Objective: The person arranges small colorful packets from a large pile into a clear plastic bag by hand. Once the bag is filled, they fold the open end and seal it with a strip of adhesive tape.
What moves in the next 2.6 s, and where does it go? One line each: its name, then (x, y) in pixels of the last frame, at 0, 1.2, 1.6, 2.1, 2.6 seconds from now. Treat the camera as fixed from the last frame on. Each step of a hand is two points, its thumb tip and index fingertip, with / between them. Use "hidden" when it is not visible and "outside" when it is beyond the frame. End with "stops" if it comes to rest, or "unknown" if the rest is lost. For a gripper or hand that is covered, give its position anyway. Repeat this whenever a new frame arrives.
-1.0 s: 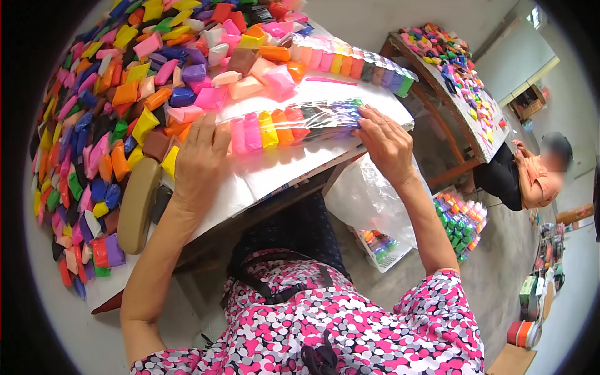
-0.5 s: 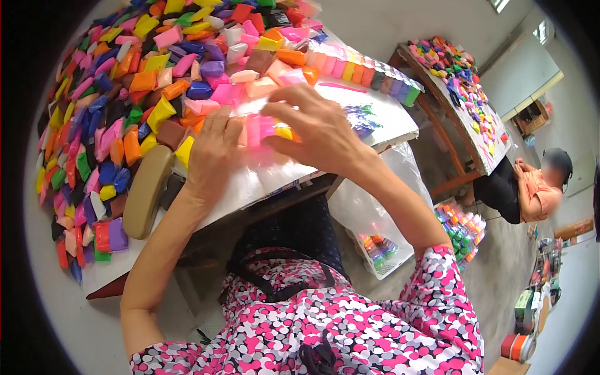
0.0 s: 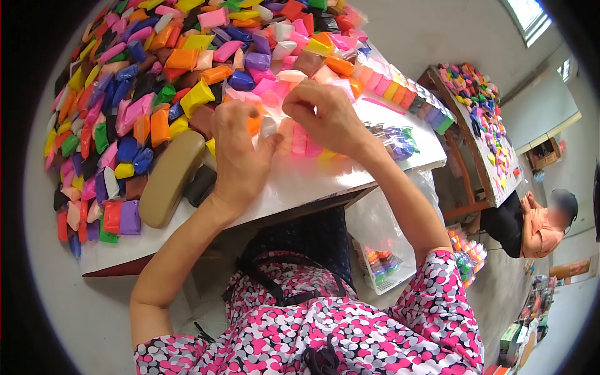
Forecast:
clear plastic bag filled with a row of colorful packets: (337, 143) (349, 135) (349, 136) (349, 132) (344, 134)
left hand: (273, 130)/(257, 103) (262, 126)/(261, 107) (251, 123)/(254, 122) (272, 152)/(278, 104) (290, 150)/(292, 105)
right hand: (289, 111)/(288, 107) (281, 137)/(282, 125) (283, 138)/(284, 131) (284, 153)/(282, 143) (360, 108)/(366, 81)

